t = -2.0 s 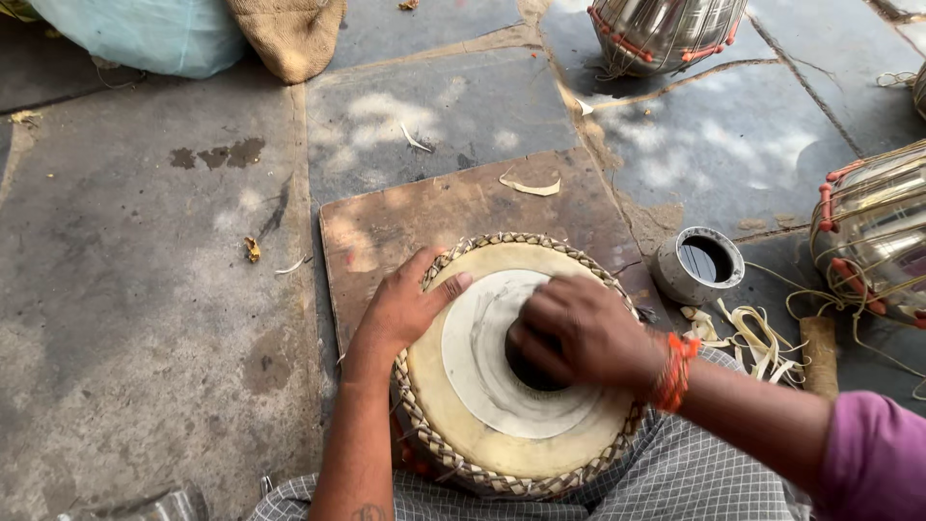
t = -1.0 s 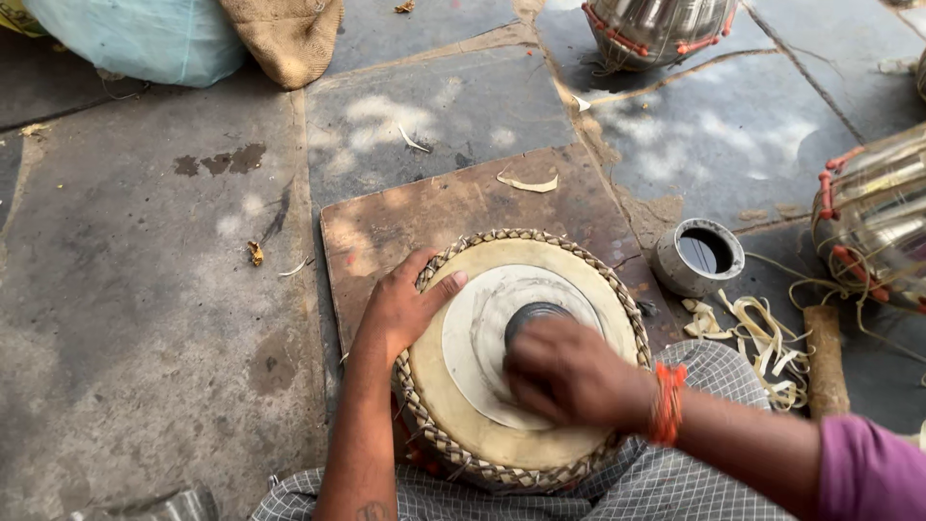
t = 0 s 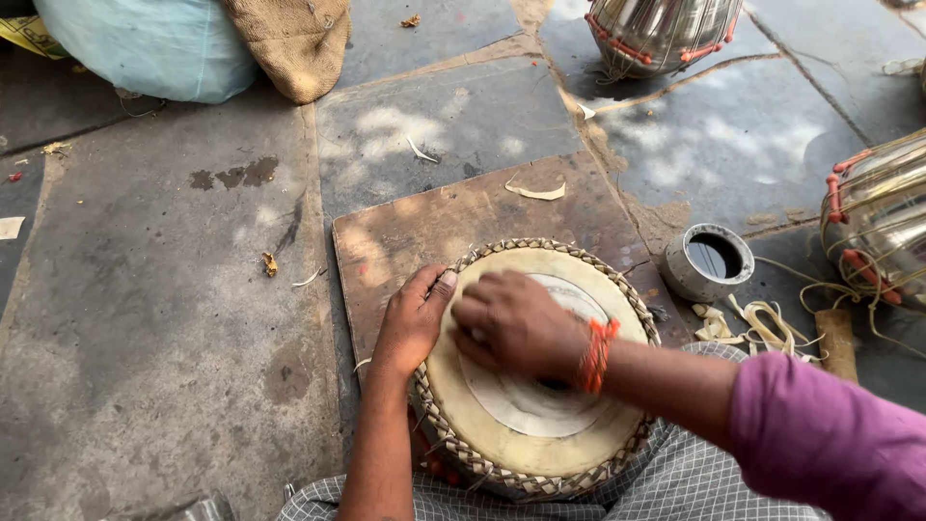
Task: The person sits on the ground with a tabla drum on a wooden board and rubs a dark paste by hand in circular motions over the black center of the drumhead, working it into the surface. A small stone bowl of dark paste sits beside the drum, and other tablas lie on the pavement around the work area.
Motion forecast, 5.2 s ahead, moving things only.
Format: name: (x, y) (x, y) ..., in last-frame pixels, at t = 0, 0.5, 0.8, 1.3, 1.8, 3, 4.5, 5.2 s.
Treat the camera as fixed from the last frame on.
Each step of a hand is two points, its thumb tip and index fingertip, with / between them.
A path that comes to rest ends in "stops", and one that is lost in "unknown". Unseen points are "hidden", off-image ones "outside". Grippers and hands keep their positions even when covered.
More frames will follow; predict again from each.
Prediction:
tabla drum with braided rim and cream head: (534, 365) (542, 360) (534, 356) (542, 353) (532, 355) (551, 355) stops
left hand: (446, 280)/(444, 266) (438, 279)/(430, 286) (432, 275)/(409, 277) (467, 280)/(458, 249) (455, 283)/(449, 253) (477, 271)/(466, 250) (459, 265)/(475, 252) (445, 255)/(459, 246)
right hand: (458, 342)/(475, 330) (494, 430)/(525, 415) (519, 331)/(540, 320) (505, 426)/(533, 405) (478, 343)/(499, 338) (501, 372)/(524, 364) (452, 444)/(483, 411) (429, 340)/(449, 311)

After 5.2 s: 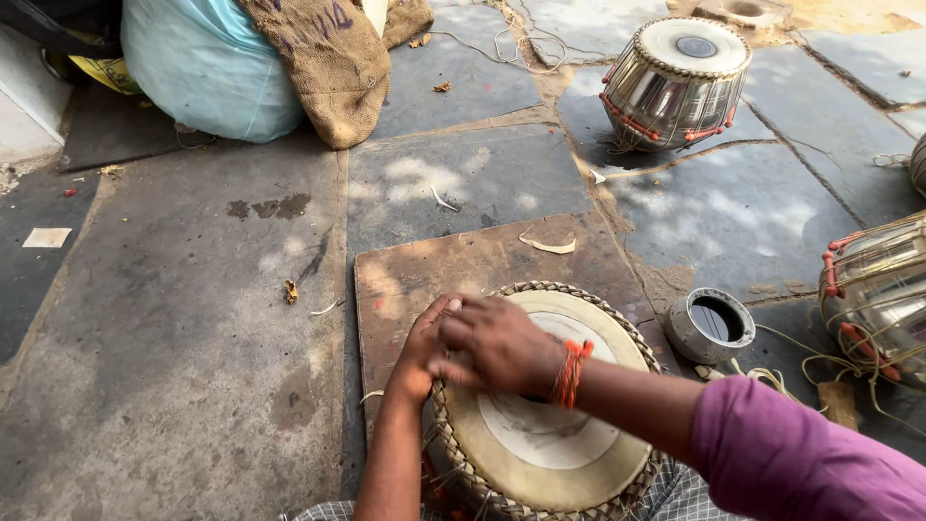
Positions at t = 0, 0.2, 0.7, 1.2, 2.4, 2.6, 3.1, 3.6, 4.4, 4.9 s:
left hand: (454, 298)/(467, 291) (457, 302)/(470, 305) (473, 320)/(483, 301) (474, 312)/(489, 298) (484, 316)/(478, 285) (482, 315)/(477, 279) (477, 316)/(470, 292) (472, 313)/(456, 307) (467, 306)/(446, 320) (478, 313)/(470, 293)
right hand: (433, 373)/(454, 349) (436, 422)/(469, 409) (443, 349)/(460, 330) (446, 359)/(463, 342) (489, 353)/(519, 353) (485, 462)/(519, 452) (504, 421)/(525, 419) (508, 343)/(540, 347) (501, 348)/(534, 350) (499, 387)/(529, 385)

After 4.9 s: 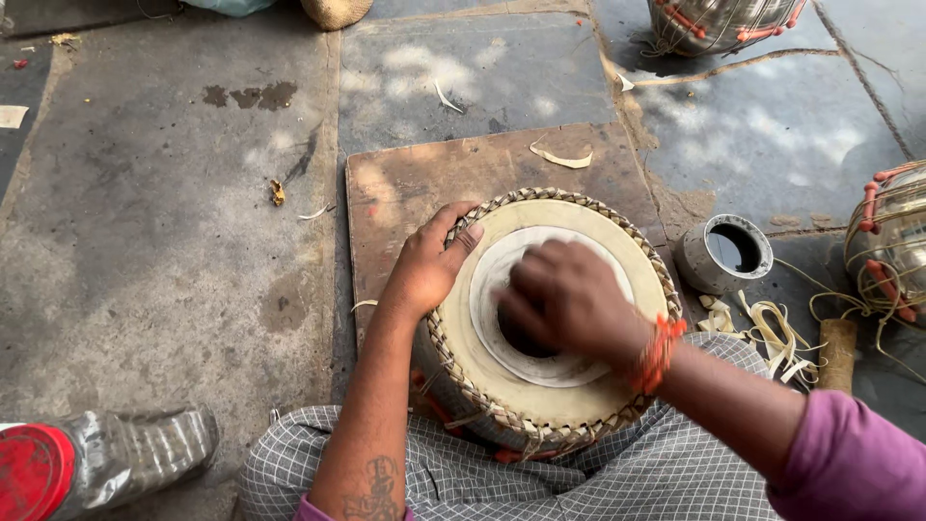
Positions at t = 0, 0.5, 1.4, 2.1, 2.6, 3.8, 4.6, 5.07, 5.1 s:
left hand: (479, 228)/(473, 206) (477, 221)/(470, 207) (471, 218)/(465, 206) (482, 237)/(451, 213) (499, 242)/(476, 200) (471, 217)/(480, 213) (471, 222)/(437, 213) (469, 219)/(465, 206) (469, 220)/(465, 208)
right hand: (497, 307)/(530, 306) (490, 403)/(531, 391) (505, 396)/(541, 382) (504, 352)/(544, 344) (520, 380)/(563, 373) (452, 370)/(484, 364) (468, 389)/(501, 363) (464, 351)/(495, 336) (463, 334)/(489, 326)

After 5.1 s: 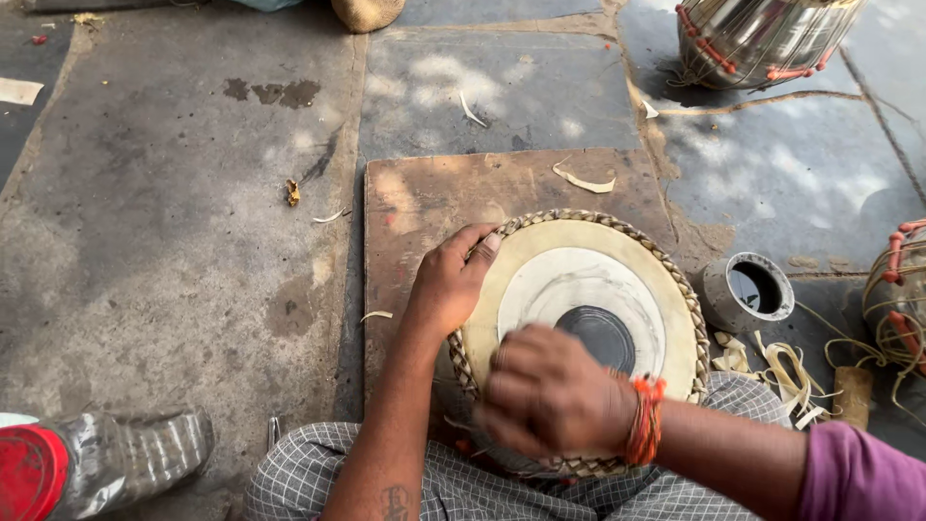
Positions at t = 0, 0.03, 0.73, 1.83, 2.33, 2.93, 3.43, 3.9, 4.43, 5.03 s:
tabla drum with braided rim and cream head: (574, 342) (576, 342) (572, 343) (564, 355) (566, 351) (563, 347) (561, 352) (551, 358) (555, 360) (540, 351)
small dark polishing stone: hidden hidden hidden (533, 233) (501, 307) (562, 298) (615, 291) hidden hidden (586, 241)
left hand: (494, 241)/(489, 227) (494, 242)/(489, 229) (504, 246)/(482, 229) (515, 255)/(510, 217) (510, 251)/(507, 218) (503, 246)/(480, 229) (506, 248)/(485, 230) (501, 258)/(477, 234) (500, 262)/(476, 241) (465, 253)/(430, 254)
right hand: (487, 383)/(519, 369) (488, 366)/(514, 358) (491, 400)/(530, 379) (518, 283)/(517, 270) (519, 327)/(511, 320) (499, 344)/(524, 334) (569, 324)/(597, 321) (569, 343)/(594, 337) (546, 417)/(577, 405) (545, 271)/(569, 276)

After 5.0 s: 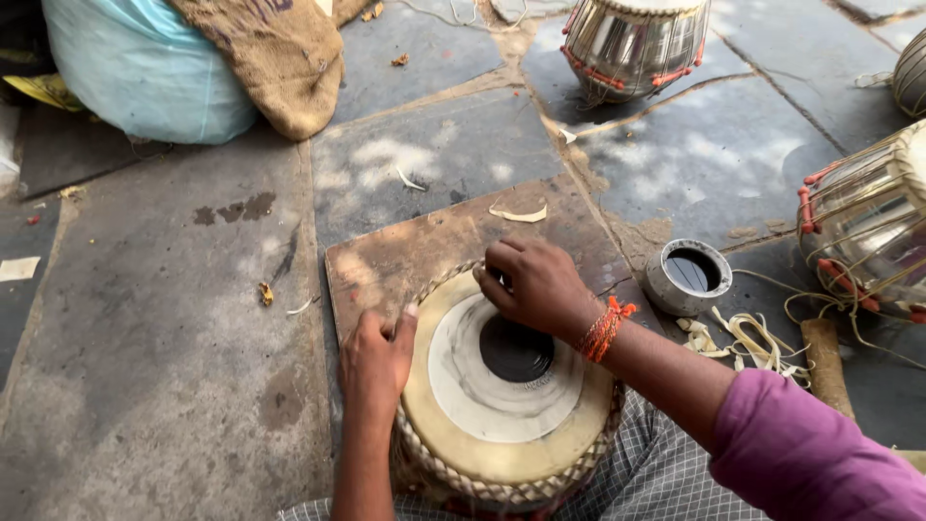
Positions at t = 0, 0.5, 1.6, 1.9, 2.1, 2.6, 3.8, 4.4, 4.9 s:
tabla drum with braided rim and cream head: (506, 382) (515, 385) (530, 379) (533, 374) (522, 375) stops
small dark polishing stone: (498, 275) hidden hidden hidden (479, 272) hidden hidden hidden hidden
left hand: (414, 310)/(387, 318) (446, 300)/(427, 291) (446, 303)/(450, 277) (440, 295)/(438, 278) (430, 307)/(405, 292) (449, 302)/(441, 276) (459, 306)/(431, 287) (461, 312)/(436, 274) (467, 314)/(445, 270)
right hand: (470, 311)/(493, 310) (453, 356)/(480, 348) (423, 322)/(436, 305) (439, 408)/(463, 393) (451, 300)/(467, 293) (444, 361)/(472, 356) (465, 353)/(495, 343) (466, 428)/(511, 421) (473, 358)/(503, 354)

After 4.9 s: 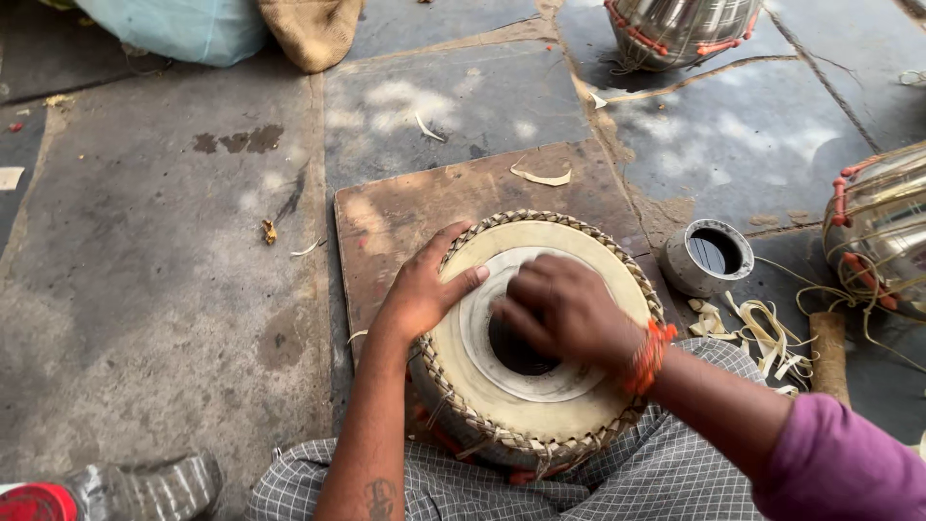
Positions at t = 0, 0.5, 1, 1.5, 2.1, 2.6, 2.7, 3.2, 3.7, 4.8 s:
left hand: (487, 273)/(466, 225) (479, 270)/(441, 238) (481, 272)/(454, 231) (485, 273)/(446, 227) (485, 275)/(459, 227) (480, 273)/(430, 244) (489, 276)/(445, 223) (493, 283)/(467, 226) (479, 275)/(437, 243) (487, 281)/(442, 230)
right hand: (496, 316)/(526, 316) (501, 298)/(536, 303) (494, 362)/(532, 355) (497, 415)/(533, 402) (518, 299)/(553, 307) (538, 259)/(549, 282) (516, 354)/(550, 357) (525, 408)/(563, 399) (512, 347)/(538, 343) (506, 425)/(548, 412)

